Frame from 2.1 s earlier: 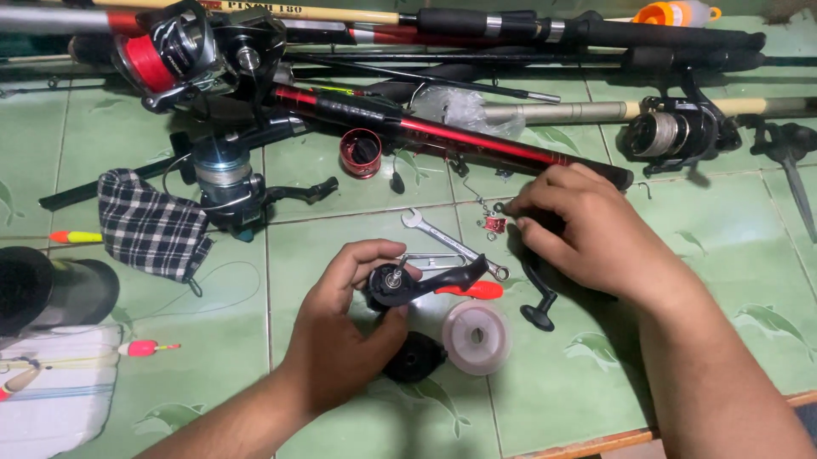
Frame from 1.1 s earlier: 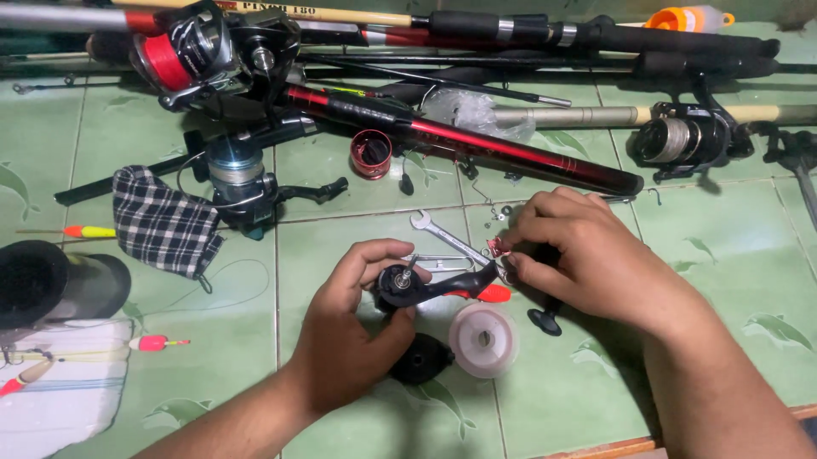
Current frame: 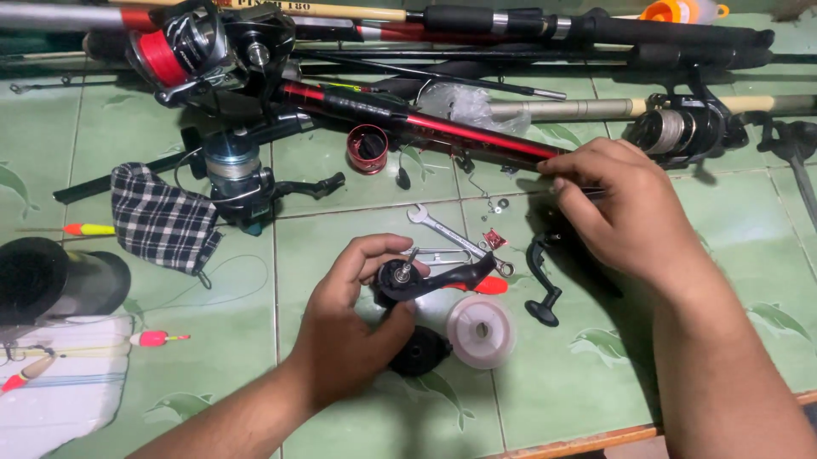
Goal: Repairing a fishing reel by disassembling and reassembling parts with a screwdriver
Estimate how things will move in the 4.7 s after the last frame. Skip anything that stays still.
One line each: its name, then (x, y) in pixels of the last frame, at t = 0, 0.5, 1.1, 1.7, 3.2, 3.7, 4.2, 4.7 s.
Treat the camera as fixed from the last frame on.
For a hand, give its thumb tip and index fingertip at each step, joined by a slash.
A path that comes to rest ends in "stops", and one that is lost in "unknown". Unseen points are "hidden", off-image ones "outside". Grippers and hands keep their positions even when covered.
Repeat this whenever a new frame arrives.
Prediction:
black reel body with metal shaft: (419, 280) (404, 277) (364, 261) (362, 262) (344, 261) (346, 261) (354, 261) (357, 263)
black reel crank handle: (545, 283) (545, 283) (545, 283) (545, 283) (572, 279) (549, 293) stops
left hand: (406, 311)/(407, 247) (387, 304)/(389, 238) (343, 276)/(343, 213) (340, 277)/(340, 215) (323, 277)/(315, 211) (327, 280)/(316, 213) (339, 281)/(329, 214) (342, 285)/(332, 215)
right hand: (564, 189)/(549, 172) (522, 224)/(501, 210) (484, 251)/(482, 197) (600, 202)/(590, 182) (605, 254)/(590, 242) (590, 187)/(599, 141) (569, 153)/(576, 124) (524, 178)/(516, 161)

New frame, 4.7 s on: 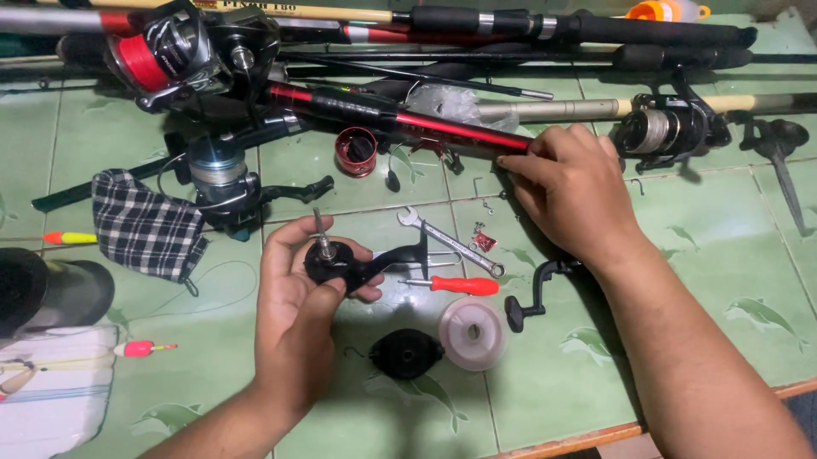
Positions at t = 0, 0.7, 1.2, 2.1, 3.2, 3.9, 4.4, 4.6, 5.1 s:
black reel body with metal shaft: (349, 266) (351, 267) (356, 272) (399, 314) (396, 308) (396, 323) (390, 316) stops
left hand: (334, 290)/(324, 219) (336, 287)/(331, 220) (344, 291)/(337, 226) (405, 351)/(406, 286) (407, 346)/(397, 287) (417, 350)/(401, 317) (408, 360)/(411, 344) (412, 367)/(414, 348) (415, 361)/(407, 329)
right hand: (515, 180)/(507, 162) (533, 208)/(525, 193) (549, 238)/(539, 221) (455, 324)/(458, 297) (426, 338)/(426, 314) (435, 342)/(450, 334) (436, 362)/(446, 356) (447, 364)/(454, 361) (426, 397)/(455, 356)

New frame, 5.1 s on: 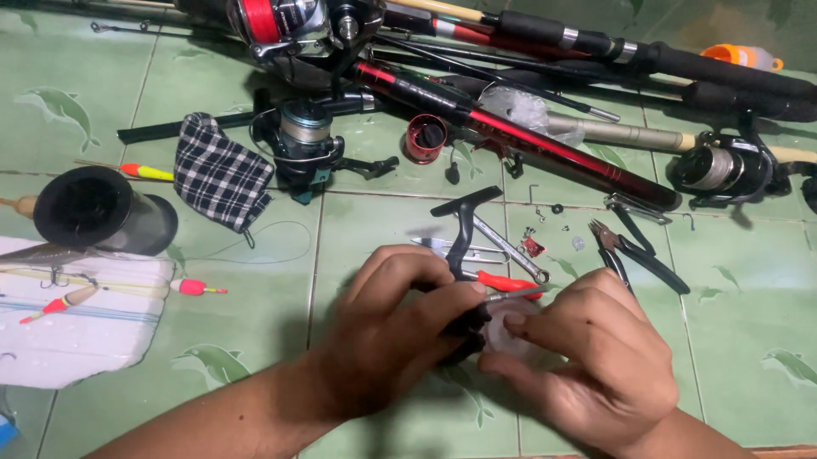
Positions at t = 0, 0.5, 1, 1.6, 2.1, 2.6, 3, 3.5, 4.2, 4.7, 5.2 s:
black reel body with metal shaft: (460, 283) (457, 303) (461, 306) (459, 307) (455, 294) (443, 249) (446, 264) (465, 293) (469, 303) (465, 304) (463, 306)
small black ring washer: (557, 209) (557, 209) (557, 209) (557, 209) (557, 209) (557, 209) (559, 205) (568, 200) (514, 280) (494, 285) (483, 287)
left hand: (471, 329)/(480, 292) (472, 331)/(473, 288) (478, 335)/(459, 292) (476, 330)/(475, 292) (471, 329)/(461, 269) (430, 274)/(437, 213) (419, 290)/(447, 225) (439, 306)/(478, 246) (443, 311)/(488, 262) (441, 307)/(487, 262) (437, 307)/(480, 262)
right hand: (479, 363)/(515, 328) (470, 360)/(488, 318) (484, 361)/(502, 306) (478, 373)/(497, 320) (655, 296)/(640, 256) (648, 178)/(637, 170) (569, 226)/(566, 198) (577, 216)/(569, 195) (515, 303)/(526, 277) (500, 303)/(499, 280) (494, 304)/(486, 284)

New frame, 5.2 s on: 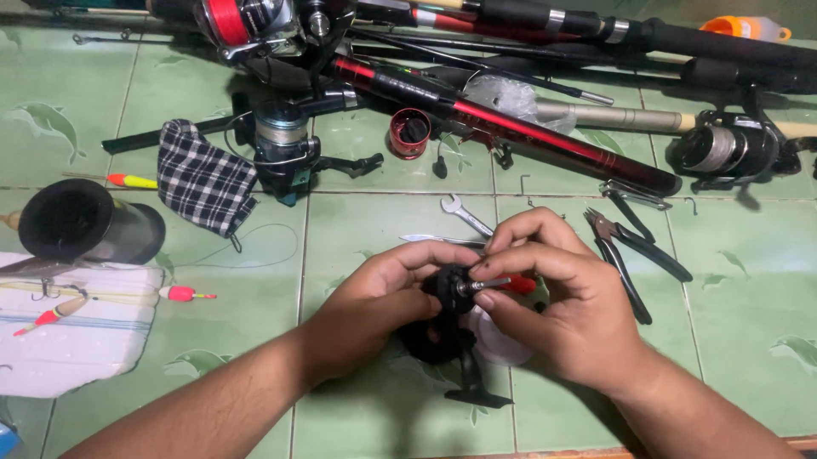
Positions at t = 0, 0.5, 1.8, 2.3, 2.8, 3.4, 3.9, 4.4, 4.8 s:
black reel body with metal shaft: (454, 306) (451, 306) (451, 310) (439, 316) (439, 317) (439, 319) (441, 319) (442, 327) (438, 334)
left hand: (426, 308)/(472, 260) (417, 305)/(473, 260) (418, 304)/(473, 270) (438, 292)/(473, 273) (439, 293)/(471, 278) (438, 292)/(470, 282) (440, 294)/(474, 284) (443, 301)/(476, 287) (447, 294)/(471, 293)
right hand: (486, 303)/(476, 283) (480, 316)/(473, 268) (485, 310)/(474, 274) (480, 309)/(474, 282) (479, 313)/(471, 284) (475, 313)/(476, 288) (477, 309)/(479, 287) (477, 321)/(478, 287) (471, 339)/(470, 290)

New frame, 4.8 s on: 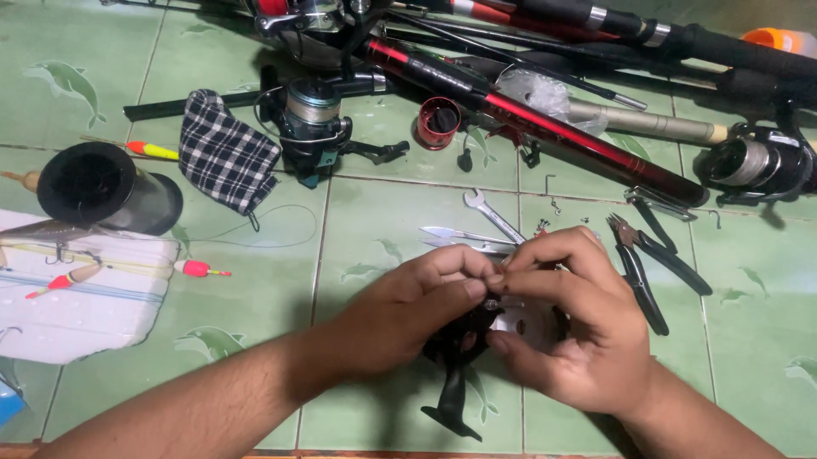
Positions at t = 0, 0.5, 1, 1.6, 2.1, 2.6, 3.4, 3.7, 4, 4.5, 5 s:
black reel body with metal shaft: (462, 331) (464, 329) (461, 332) (458, 328) (462, 329) (460, 332) (445, 338) stops
left hand: (474, 291)/(498, 292) (468, 278)/(498, 274) (472, 280)/(501, 276) (471, 273)/(496, 289) (469, 282)/(500, 286) (470, 296)/(499, 291) (469, 305)/(501, 313) (473, 308)/(505, 322) (473, 308)/(496, 326) stops
right hand: (495, 339)/(499, 289) (502, 336)/(495, 300) (503, 330)/(498, 301) (506, 322)/(504, 302) (509, 323)/(506, 296) (505, 322)/(509, 277) (512, 337)/(515, 301) (513, 347)/(511, 324) (506, 350)/(503, 326) (503, 362)/(503, 327) (503, 361)/(503, 330)

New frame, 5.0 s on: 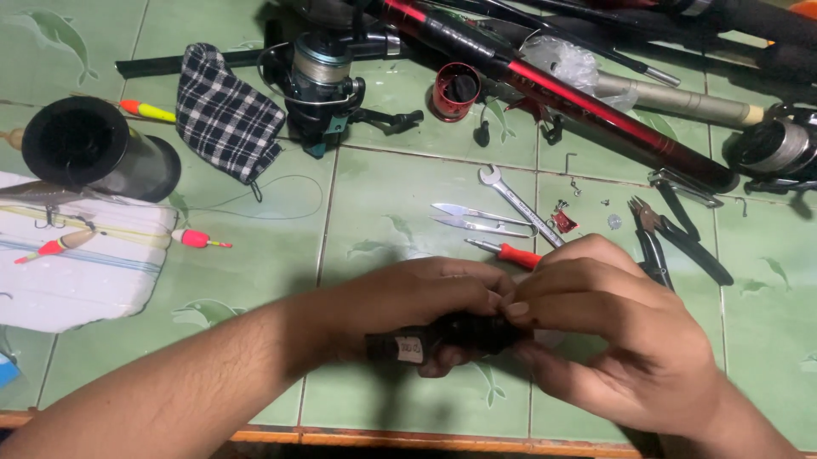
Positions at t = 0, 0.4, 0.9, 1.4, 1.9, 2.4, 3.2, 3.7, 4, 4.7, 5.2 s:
black reel body with metal shaft: (462, 333) (464, 332) (460, 330) (458, 329) (458, 329) (455, 330) (452, 305) (458, 305) (460, 306) (489, 259) (487, 240)
left hand: (485, 300)/(511, 319) (489, 299)/(517, 317) (487, 297)/(522, 319) (487, 296)/(520, 317) (485, 299)/(512, 318) (487, 294)/(512, 323) (474, 262)/(520, 278) (471, 265)/(513, 276) (467, 264)/(508, 275) (485, 285)/(521, 217) (481, 277)/(495, 207)
right hand: (519, 355)/(525, 324) (517, 359)/(525, 321) (520, 340)/(527, 318) (518, 338)/(527, 318) (521, 336)/(528, 314) (515, 337)/(526, 315) (518, 313)/(530, 294) (506, 314)/(514, 290) (510, 314)/(513, 283) (744, 173)/(737, 157) (622, 236)/(610, 212)

